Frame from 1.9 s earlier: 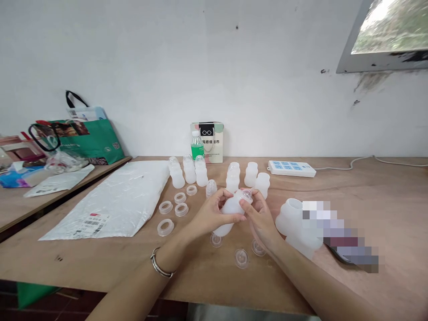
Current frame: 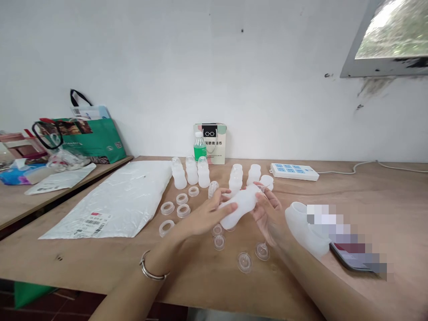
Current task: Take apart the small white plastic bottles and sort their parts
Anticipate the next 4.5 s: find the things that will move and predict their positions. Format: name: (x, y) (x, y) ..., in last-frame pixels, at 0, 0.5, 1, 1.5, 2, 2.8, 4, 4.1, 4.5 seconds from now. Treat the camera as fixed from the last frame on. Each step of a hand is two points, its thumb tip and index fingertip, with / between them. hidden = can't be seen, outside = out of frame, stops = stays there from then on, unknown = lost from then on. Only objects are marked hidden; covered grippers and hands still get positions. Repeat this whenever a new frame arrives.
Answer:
white plastic baby bottle: (239, 206) (239, 200) (244, 206) (255, 220) (253, 231) (255, 235) (232, 174) stops
clear dome cap: (214, 187) (214, 187) (214, 187) (214, 187) (218, 174) (243, 196) hidden hidden (225, 161)
left hand: (239, 205)/(235, 196) (237, 207)/(229, 187) (246, 222)/(233, 206) (214, 183)/(212, 177) (215, 168)/(217, 167) (244, 208)/(247, 188) (228, 163)/(222, 148) (230, 161)/(227, 150) (214, 190)/(214, 194)
right hand: (257, 192)/(256, 187) (260, 192)/(258, 185) (258, 197)/(256, 187) (264, 191)/(249, 195) (238, 207)/(243, 206) (232, 216)/(242, 200) (255, 206)/(252, 207) (271, 202)/(264, 205) (236, 215)/(233, 210)

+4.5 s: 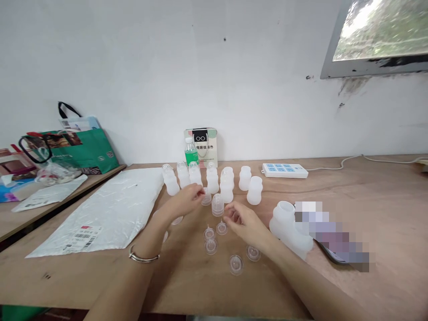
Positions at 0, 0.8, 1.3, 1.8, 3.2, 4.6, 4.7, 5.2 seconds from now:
translucent screw ring: (177, 219) (205, 192) (227, 201) (228, 201) (229, 242) (222, 227) (222, 227) (220, 223)
clear silicone nipple: (221, 228) (225, 207) (235, 202) (227, 202) (228, 240) (222, 225) (222, 225) (219, 223)
left hand: (203, 196)/(204, 199) (206, 197)/(205, 188) (229, 211)/(229, 192) (230, 213)/(225, 203) (224, 236)/(220, 236) (221, 223)/(218, 224) (222, 222)/(218, 225) (214, 222)/(216, 220)
right hand: (225, 219)/(222, 214) (225, 211)/(230, 208) (236, 206)/(236, 199) (231, 207)/(235, 197) (222, 255)/(220, 237) (215, 239)/(214, 219) (215, 238)/(215, 219) (220, 253)/(235, 203)

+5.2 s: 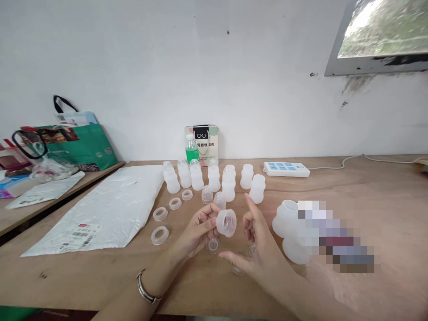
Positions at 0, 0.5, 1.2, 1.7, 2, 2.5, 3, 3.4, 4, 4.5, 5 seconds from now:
translucent screw ring: (226, 223) (221, 208) (221, 204) (227, 197) (228, 206) (226, 207) (226, 210) (218, 217) (223, 208) (226, 204) (227, 205)
clear silicone nipple: (225, 222) (221, 208) (216, 203) (220, 195) (221, 203) (219, 205) (218, 206) (218, 206) (217, 206) (219, 202) (218, 202)
white plastic baby bottle: (300, 243) (301, 241) (259, 218) (251, 206) (254, 216) (253, 218) (253, 220) (247, 225) (253, 217) (254, 211) (256, 213)
left hand: (219, 221)/(220, 219) (217, 207)/(220, 199) (219, 206)/(222, 194) (230, 199)/(231, 190) (231, 206)/(232, 199) (230, 205)/(232, 202) (227, 215)/(234, 201) (225, 208)/(228, 220) (224, 219)/(232, 203) (224, 215)/(233, 203) (232, 211)/(230, 199)
right hand: (225, 253)/(241, 202) (295, 240)/(329, 227) (255, 226)/(254, 205) (256, 213)/(251, 201) (255, 220)/(249, 208) (255, 223)/(249, 211) (249, 229)/(249, 211) (256, 226)/(242, 225) (249, 225)/(249, 208) (254, 220)/(254, 204) (253, 223)/(256, 209)

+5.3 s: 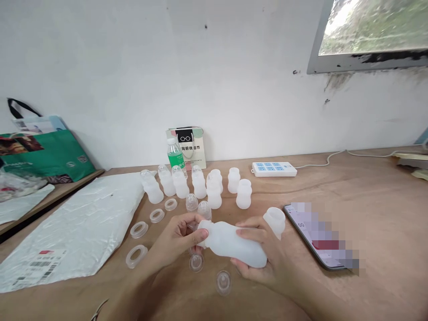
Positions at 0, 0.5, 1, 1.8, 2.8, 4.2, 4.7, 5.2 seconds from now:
translucent screw ring: (204, 233) (208, 230) (210, 231) (209, 225) (242, 225) (223, 232) (224, 242) (188, 207)
clear silicone nipple: (196, 229) (199, 227) (200, 229) (198, 218) (241, 220) (220, 226) (220, 236) (185, 201)
white plastic baby bottle: (235, 243) (242, 238) (244, 238) (238, 242) (243, 250) (235, 247) (232, 252) (192, 218)
clear dome cap: (205, 208) (205, 208) (205, 208) (205, 208) (205, 208) (220, 230) (220, 240) (183, 200)
left hand: (210, 233)/(209, 232) (210, 248)/(216, 221) (205, 244)/(211, 228) (206, 235)/(208, 213) (190, 203)/(194, 188) (231, 262)/(224, 212) (236, 267)/(226, 221) unknown
right hand: (237, 254)/(236, 238) (244, 247)/(246, 229) (243, 247)/(247, 228) (231, 255)/(229, 229) (229, 262)/(230, 244) (229, 268)/(224, 238) (224, 273)/(217, 234) (227, 258)/(228, 220)

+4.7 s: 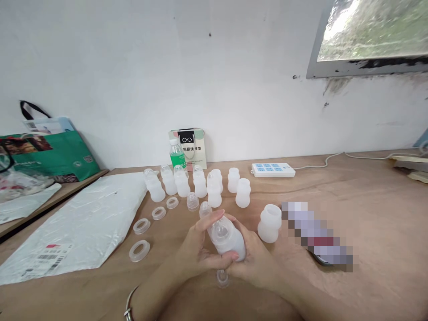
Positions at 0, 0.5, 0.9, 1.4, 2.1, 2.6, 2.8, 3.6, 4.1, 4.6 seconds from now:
translucent screw ring: (223, 235) (190, 204) (174, 189) (176, 186) stops
clear silicone nipple: (220, 229) (187, 198) (171, 182) (175, 181) stops
white plastic baby bottle: (231, 243) (195, 214) (178, 201) (180, 197) stops
clear dome cap: (220, 231) (186, 196) (172, 182) (174, 180) stops
translucent screw ring: (158, 213) (158, 213) (158, 213) (158, 213) (158, 213) (162, 214) (167, 213) (213, 208) (216, 208) (218, 209)
clear silicone nipple: (241, 260) (241, 260) (241, 260) (241, 260) (241, 260) (241, 260) (238, 256) (222, 210) stops
right hand: (223, 264)/(217, 228) (226, 249)/(228, 214) (232, 239)/(229, 219) (247, 244)/(240, 231) (260, 232)/(273, 211) (242, 262)/(235, 244) (243, 258)/(234, 258) (224, 216)/(215, 214) (215, 223)/(227, 207) (224, 215)/(232, 206)

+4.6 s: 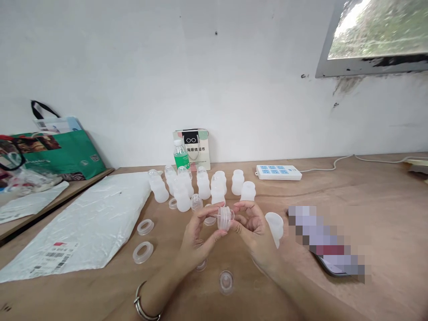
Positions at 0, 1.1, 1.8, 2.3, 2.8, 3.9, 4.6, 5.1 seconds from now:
translucent screw ring: (224, 218) (230, 216) (218, 218) (223, 223) (233, 213) (233, 220) (228, 220) (222, 206)
clear silicone nipple: (227, 218) (227, 213) (216, 213) (222, 220) (232, 211) (233, 219) (227, 220) (222, 206)
white plastic baby bottle: (274, 227) (274, 227) (274, 227) (274, 227) (274, 227) (274, 227) (274, 227) (258, 222)
left hand: (223, 230)/(219, 212) (221, 225)/(226, 216) (209, 224)/(217, 218) (217, 223)/(219, 225) (226, 210)/(231, 215) (223, 218)/(223, 226) (224, 219)/(229, 210) (215, 204)/(223, 197)
right hand: (229, 221)/(236, 211) (231, 231)/(238, 218) (227, 228)/(220, 220) (221, 234)/(221, 213) (235, 219)/(231, 208) (235, 229)/(232, 214) (226, 238)/(227, 207) unknown

